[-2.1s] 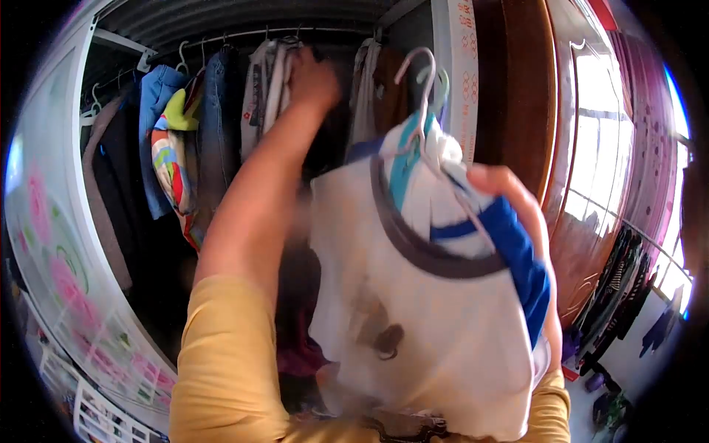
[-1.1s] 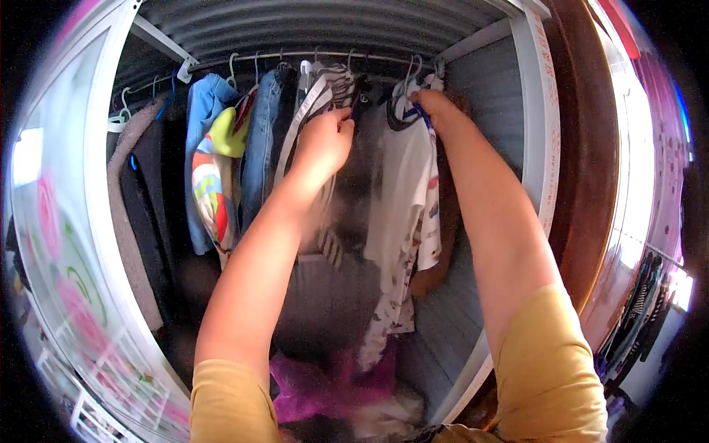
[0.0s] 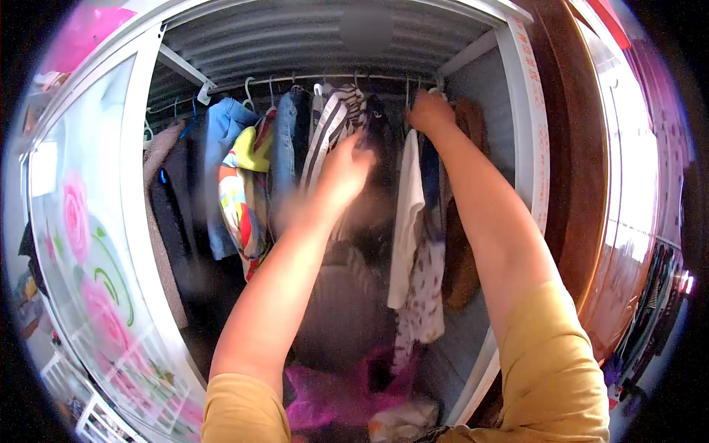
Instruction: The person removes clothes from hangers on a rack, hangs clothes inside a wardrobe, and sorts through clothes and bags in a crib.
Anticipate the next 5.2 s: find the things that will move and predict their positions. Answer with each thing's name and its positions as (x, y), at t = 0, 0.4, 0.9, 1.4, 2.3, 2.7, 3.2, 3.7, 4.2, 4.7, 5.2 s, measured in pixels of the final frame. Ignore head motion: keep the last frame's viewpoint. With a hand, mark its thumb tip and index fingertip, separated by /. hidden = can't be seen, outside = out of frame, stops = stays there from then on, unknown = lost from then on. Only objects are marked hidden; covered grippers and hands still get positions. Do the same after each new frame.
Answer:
bunch of white shirts on hangers: (415, 199) (415, 231) (413, 274) (413, 274) (413, 274) (413, 274) (413, 274) (413, 274) hidden hidden hidden
white car-print garment on purple hanger: (421, 299) hidden hidden hidden (488, 298) (455, 256) (413, 217) (400, 239) (375, 322) stops
black-and-white striped top: (330, 133) (313, 204) (313, 204) (313, 204) (313, 204) (325, 156) (335, 158) (336, 163) (346, 296) hidden hidden

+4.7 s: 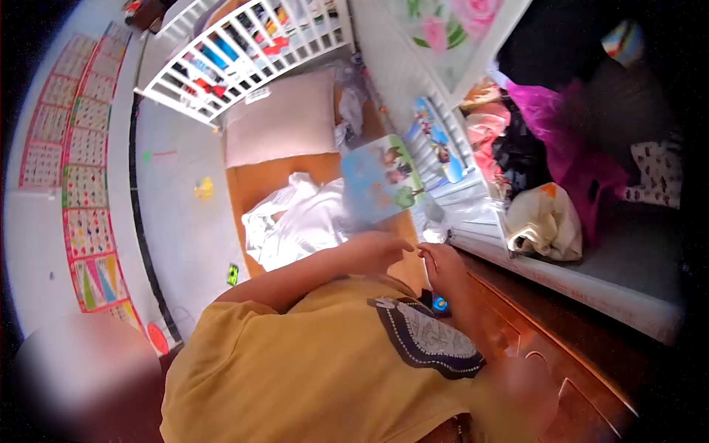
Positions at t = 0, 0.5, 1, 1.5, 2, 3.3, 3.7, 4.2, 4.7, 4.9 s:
left hand: (395, 259)/(405, 250) (310, 210)/(321, 197) (196, 119)/(205, 111) (198, 81)/(204, 76) (244, 9)/(248, 6) outside outside outside outside outside
right hand: (427, 252)/(424, 246) (354, 205)/(352, 200) (227, 129)/(229, 127) (260, 80)/(262, 81) outside outside outside outside outside outside

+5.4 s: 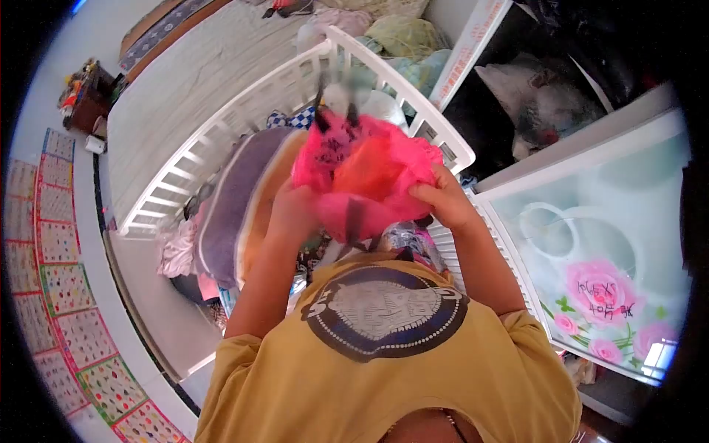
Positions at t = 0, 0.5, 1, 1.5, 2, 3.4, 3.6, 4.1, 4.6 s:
pink bag with black handles: (366, 177) (333, 188) (339, 201) (347, 195) (352, 193) (343, 202) stops
plain black garment: hidden hidden (337, 196) (340, 197) (345, 191) (423, 74) (420, 73) (373, 62) (415, 77)
left hand: (318, 191)/(322, 172) (305, 228)/(304, 212) (294, 230)/(288, 221) (305, 220)/(303, 212) (307, 215)/(307, 206) (305, 23)/(348, 25) outside outside outside
right hand: (412, 193)/(400, 171) (367, 197)/(360, 181) (368, 207)/(363, 203) (341, 206)/(343, 204) (335, 214)/(334, 203) (563, 37)/(537, 16) (535, 47)/(507, 37) (413, 61)/(419, 34) (493, 39)/(485, 5)

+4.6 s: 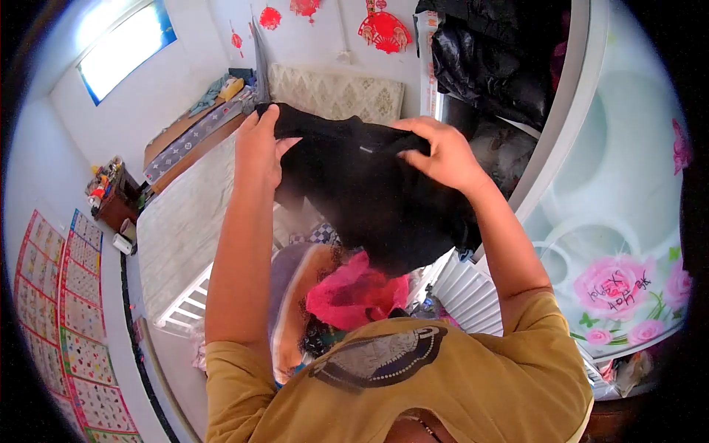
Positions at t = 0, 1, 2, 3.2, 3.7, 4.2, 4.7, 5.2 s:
pink bag with black handles: (357, 293) (357, 293) (357, 293) (357, 293) (357, 293) (363, 286) (372, 276) (381, 279)
plain black garment: (371, 188) (361, 179) (365, 147) (344, 155) (313, 203) (219, 267) (303, 323) hidden
left hand: (274, 105)/(282, 105) (344, 133)/(341, 131) (242, 116)/(246, 110) (222, 115)/(222, 110) (298, 141)/(300, 128) (144, 228)/(146, 233) (302, 315)/(286, 304) (343, 293)/(345, 287)
right hand: (409, 147)/(400, 126) (371, 72)/(368, 76) (438, 61)/(437, 59) (440, 61)/(435, 59) (311, 124)/(300, 122) (388, 280)/(392, 256) (406, 251)/(405, 243) (398, 267)/(409, 248)

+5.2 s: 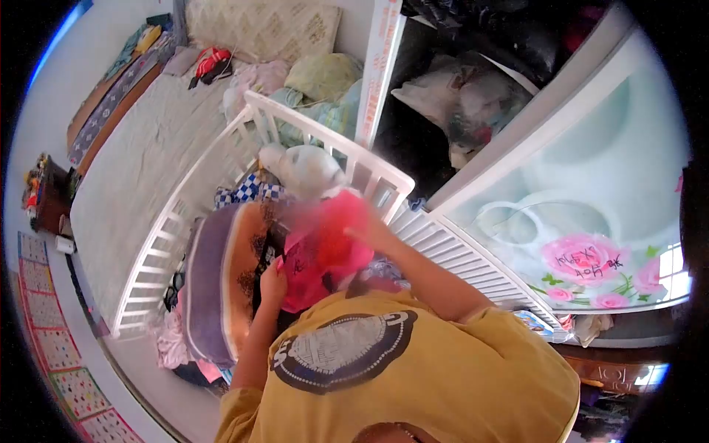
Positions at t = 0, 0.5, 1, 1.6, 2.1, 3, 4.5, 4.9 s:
pink bag with black handles: (323, 246) (325, 227) (326, 229) (303, 244) (267, 234) (278, 253) (304, 240) (296, 250)
plain black garment: hidden hidden hidden hidden hidden (253, 316) (242, 340) (157, 408)
left hand: (283, 267)/(284, 258) (336, 267)/(337, 247) (321, 260)/(314, 232) (293, 252)/(282, 235) (255, 232)/(245, 225) (291, 278)/(280, 262) (227, 346)/(224, 335) outside
right hand: (343, 231)/(353, 204) (327, 233)/(326, 218) (324, 244)/(319, 240) (403, 145)/(404, 148) (386, 160)/(383, 153) (294, 279)/(286, 263) (318, 237)/(318, 224) (309, 243)/(309, 229)

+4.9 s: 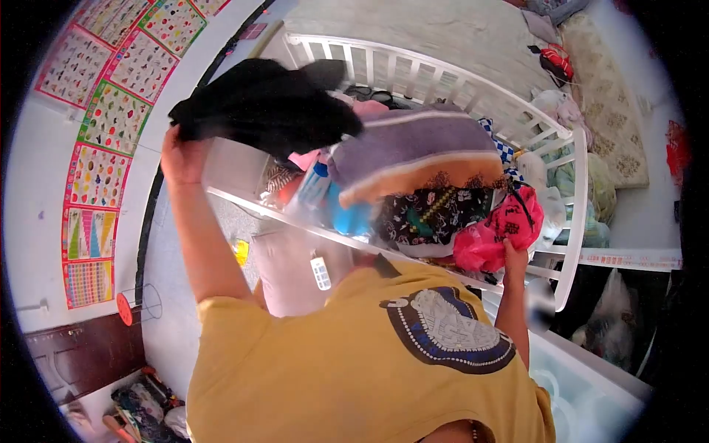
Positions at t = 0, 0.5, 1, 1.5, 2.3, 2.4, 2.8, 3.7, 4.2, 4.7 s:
pink bag with black handles: (501, 230) (492, 228) (441, 199) (502, 247) (496, 244) (495, 241) (452, 207) (346, 164) (366, 154) (356, 165)
plain black garment: (266, 107) (226, 133) (260, 133) stops
purple and orange pillow: (415, 153) (415, 153) (415, 153) (421, 149) (309, 93) (306, 103) (320, 89) stops
black printed garment: (432, 216) (432, 216) (432, 216) (432, 216) (432, 216) (432, 216) (432, 216) (442, 194) (548, 156) (512, 183)
left hand: (176, 127)/(185, 110) (244, 168)/(239, 160) (435, 218)/(432, 203) (411, 167)/(414, 142) (281, 97)/(271, 87) (293, 108)/(276, 95) (444, 224)/(438, 202) (316, 171)/(315, 167) (327, 153)/(331, 149) (312, 164)/(318, 162)
right hand: (505, 239)/(512, 234) (495, 234)/(503, 228) (423, 236)/(434, 213) (508, 263)/(513, 256) (505, 256)/(508, 251) (502, 249)/(505, 245) (460, 215)/(456, 213) (466, 200)/(470, 197) (587, 169)/(590, 163) (554, 154)/(556, 147)

